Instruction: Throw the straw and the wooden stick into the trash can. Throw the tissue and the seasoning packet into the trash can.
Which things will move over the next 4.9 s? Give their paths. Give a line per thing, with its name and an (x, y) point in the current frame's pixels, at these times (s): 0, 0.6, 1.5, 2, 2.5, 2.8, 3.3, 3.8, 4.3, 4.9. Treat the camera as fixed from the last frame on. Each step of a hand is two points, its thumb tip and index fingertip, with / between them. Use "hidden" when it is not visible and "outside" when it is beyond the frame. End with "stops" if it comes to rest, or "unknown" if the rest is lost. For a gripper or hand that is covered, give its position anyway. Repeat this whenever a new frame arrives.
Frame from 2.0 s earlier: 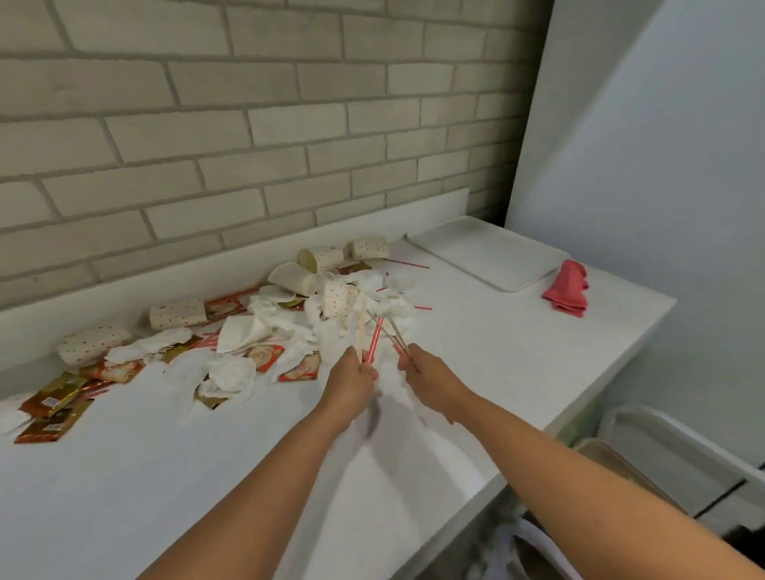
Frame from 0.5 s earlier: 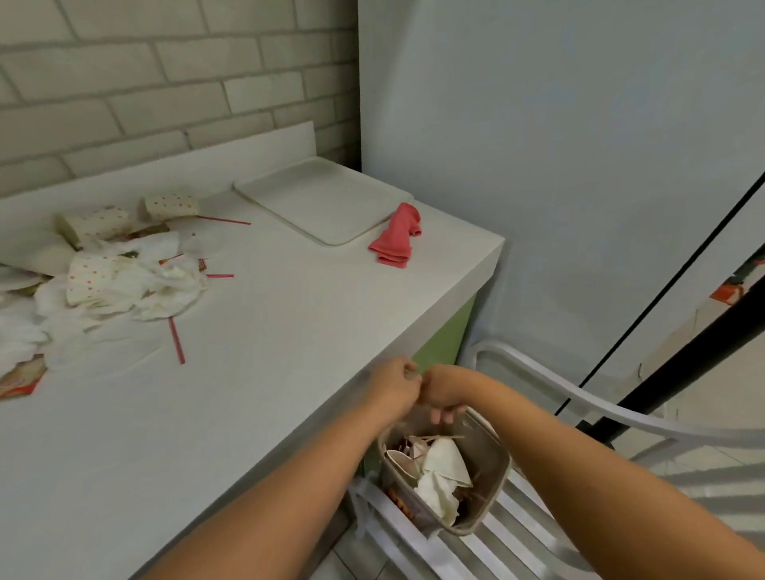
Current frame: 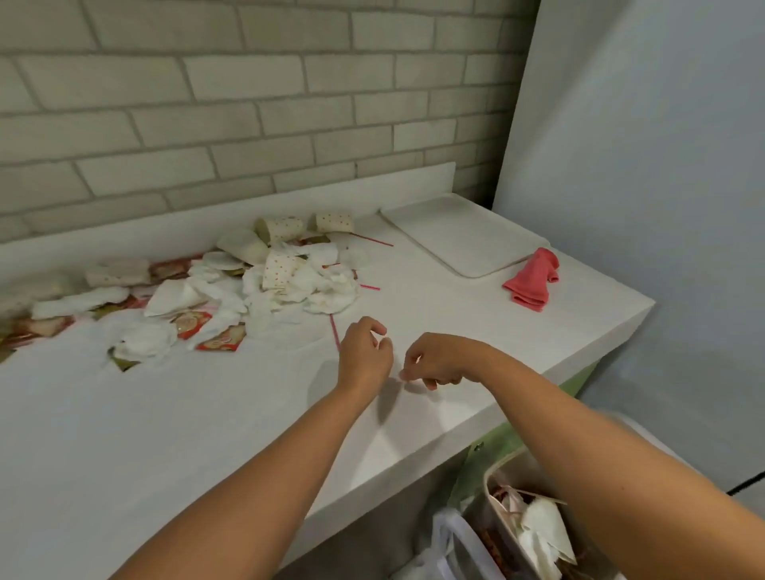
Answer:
crumpled white tissue: (146, 341) (146, 341) (133, 346) (116, 341) (150, 390) (151, 394) (152, 392) (151, 392) (146, 396) (230, 370)
gold-brown seasoning packet: (123, 359) (123, 359) (123, 359) (123, 359) (112, 377) (111, 378) (111, 378) (112, 377) (111, 376) (210, 356)
round plastic lid: hidden (124, 326) (124, 326) (124, 326) (120, 324) (123, 321) (104, 323) (11, 345) (14, 343) (146, 314)
gold-brown seasoning packet: outside outside outside outside outside outside outside outside (8, 372) (164, 332)
left hand: (382, 337)/(382, 329) (116, 345)/(119, 337) (81, 328)/(87, 323) (116, 329)/(100, 332) (116, 339)/(86, 322) (126, 319)/(78, 306) (96, 321)/(86, 317) (9, 339)/outside (9, 351)/outside (134, 316)/(145, 290)
right hand: (403, 376)/(415, 383) (174, 365)/(175, 370) (128, 321)/(118, 327) (121, 308)/(117, 322) (96, 379)/(127, 348) (98, 378)/(119, 357) (96, 378)/(119, 361) (95, 378)/(119, 360) (96, 375)/(119, 359) (203, 341)/(212, 342)

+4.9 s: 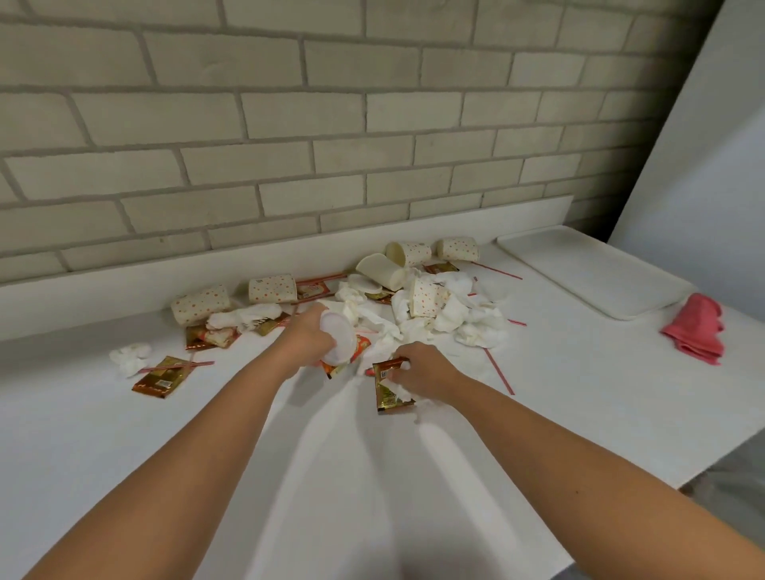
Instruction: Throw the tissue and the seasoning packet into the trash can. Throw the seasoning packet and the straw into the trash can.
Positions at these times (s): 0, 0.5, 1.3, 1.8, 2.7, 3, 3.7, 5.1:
crumpled white tissue: (416, 402) (628, 439) outside outside stops
gold-brown seasoning packet: (392, 385) (633, 436) outside hidden hidden hidden hidden hidden
round plastic lid: (336, 337) (590, 401) (648, 507) (681, 568) stops
gold-brown seasoning packet: (347, 356) (615, 440) hidden hidden hidden hidden hidden hidden
red and pink straws: (201, 364) (201, 364) (201, 364) (201, 364) (201, 364) (201, 364) (201, 364) (199, 389)
left hand: (329, 339)/(331, 313) (605, 403)/(598, 372) outside/(728, 525) (762, 515)/(736, 510) (418, 354)/(415, 342) (289, 361)/(294, 352) (194, 362)/(188, 359) (174, 391)/(178, 393)
right hand: (389, 370)/(390, 370) (635, 404)/(630, 406) outside outside (460, 370)/(457, 362) (364, 374)/(364, 367) (251, 378)/(255, 377) (222, 380)/(220, 385)

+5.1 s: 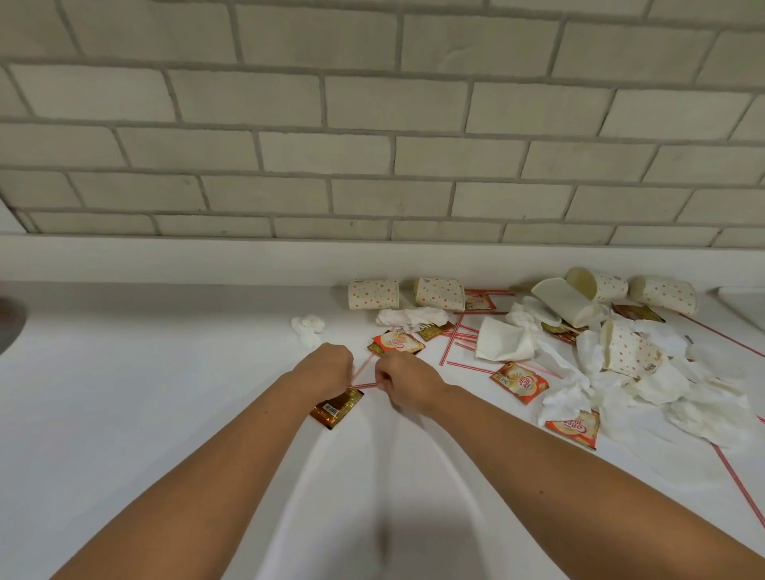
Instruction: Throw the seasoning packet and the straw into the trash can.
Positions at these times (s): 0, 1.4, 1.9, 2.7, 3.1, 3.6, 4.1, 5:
orange seasoning packets: (396, 343) (403, 376) (449, 393) outside outside outside stops
red and pink straws: (362, 380) (381, 349) (383, 338) outside outside outside outside hidden
left hand: (343, 376)/(343, 377) (364, 391)/(356, 363) (377, 373)/(375, 345) outside outside outside outside outside
right hand: (385, 378)/(381, 382) (407, 371)/(414, 361) (465, 408)/(465, 399) outside outside outside outside outside

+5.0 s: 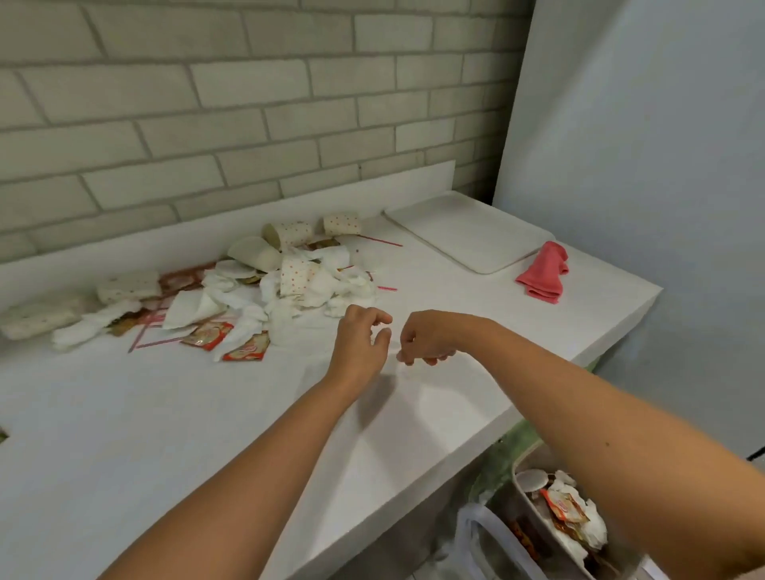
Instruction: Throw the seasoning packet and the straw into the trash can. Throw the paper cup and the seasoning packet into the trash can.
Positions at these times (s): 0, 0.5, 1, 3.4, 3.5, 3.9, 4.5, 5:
gold-brown seasoning packet: outside outside (3, 449) (106, 321) (102, 318) (142, 293) (364, 268) (601, 334)
small white tissue wad: outside outside outside hidden hidden (62, 280) (313, 299) (553, 317)
long twisted white tissue: (93, 325) (93, 325) (93, 325) hidden hidden (156, 312) (389, 337) (630, 363)
polka-dot paper cup: (45, 315) (45, 315) (45, 315) hidden (38, 316) (63, 302) (328, 257) (567, 331)
left hand: (384, 326)/(389, 317) (111, 370)/(130, 354) outside unknown
right hand: (400, 355)/(415, 364) (186, 374)/(197, 377) (63, 399)/(74, 402) (90, 311)/(95, 309) (89, 308)/(92, 305) (124, 283)/(132, 279) (363, 253)/(369, 258) (592, 319)/(609, 324)

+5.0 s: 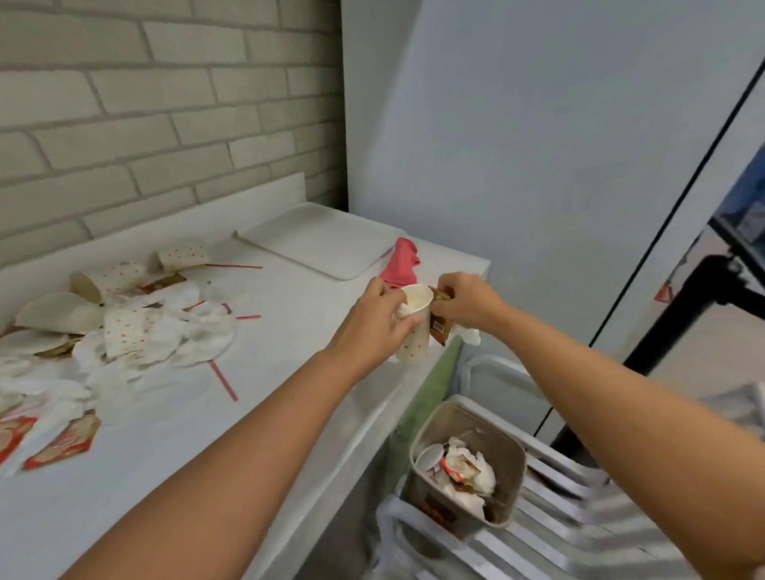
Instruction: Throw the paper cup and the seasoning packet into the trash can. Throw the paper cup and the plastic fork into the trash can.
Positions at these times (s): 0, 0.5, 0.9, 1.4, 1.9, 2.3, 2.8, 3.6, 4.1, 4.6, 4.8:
gold-brown seasoning packet: (440, 317) (495, 426) (479, 490) (479, 490) hidden hidden hidden hidden hidden hidden hidden
small white tissue wad: (403, 311) (465, 381) (454, 402) (449, 408) (437, 409) (445, 452) (433, 462) (433, 462) hidden hidden hidden
long twisted white tissue: (467, 335) (519, 455) (500, 475) (500, 475) (500, 475) (500, 475) (500, 475) hidden hidden hidden hidden
polka-dot paper cup: (414, 322) (483, 390) (475, 413) (480, 446) (471, 493) stops
left hand: (420, 310)/(410, 300) (486, 379)/(474, 359) (479, 403)/(466, 389) (472, 405)/(464, 399) (451, 398)/(443, 397) (448, 393)/(449, 408) (443, 378)/(437, 391) (297, 341)/(298, 358) (42, 416)/(50, 424) outside outside
right hand: (434, 304)/(446, 306) (487, 420)/(494, 418) (497, 408)/(480, 376) (485, 432)/(481, 430) (486, 488)/(468, 474) (445, 427)/(438, 407) (458, 433)/(442, 422) (302, 380)/(322, 394) (115, 423)/(117, 431) outside outside

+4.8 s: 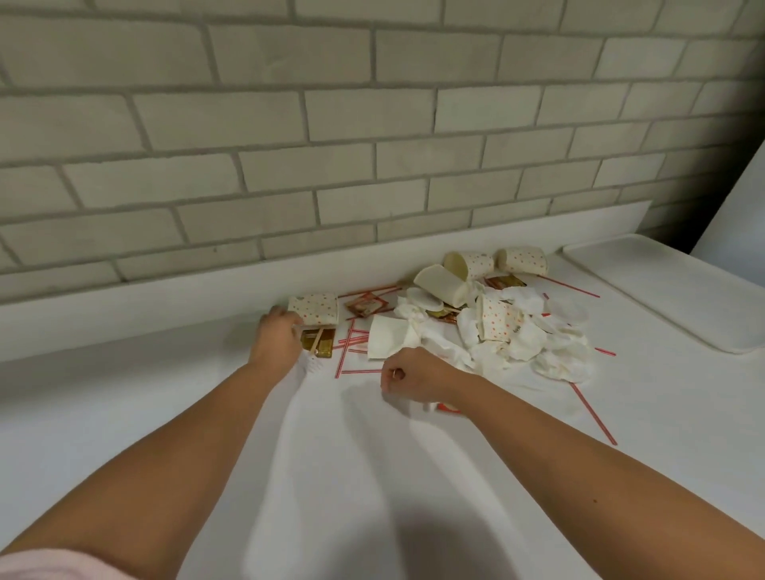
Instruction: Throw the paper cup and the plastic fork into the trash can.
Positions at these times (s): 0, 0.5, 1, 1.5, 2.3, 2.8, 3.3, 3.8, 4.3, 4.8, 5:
polka-dot paper cup: (313, 310) (324, 306) (351, 300) (362, 306) (368, 316) (416, 324) (562, 362) outside outside outside outside
white plastic fork: (311, 362) (311, 362) (311, 362) (311, 362) (315, 324) (320, 311) (563, 293) outside outside outside outside
gold-brown seasoning packet: (318, 342) (318, 342) (318, 342) (318, 342) (323, 351) (310, 344) (520, 340) (725, 496) outside outside outside
left hand: (287, 327)/(296, 318) (319, 317)/(319, 294) (340, 293)/(346, 280) (283, 347)/(317, 320) (334, 349)/(309, 335) (312, 336)/(304, 336) (523, 316)/(519, 332) outside outside outside outside
right hand: (390, 381)/(384, 389) (373, 369)/(368, 376) (363, 304)/(366, 268) (383, 299)/(383, 296) (388, 316)/(394, 329) (431, 322)/(445, 334) (580, 332)/(605, 353) outside outside outside outside

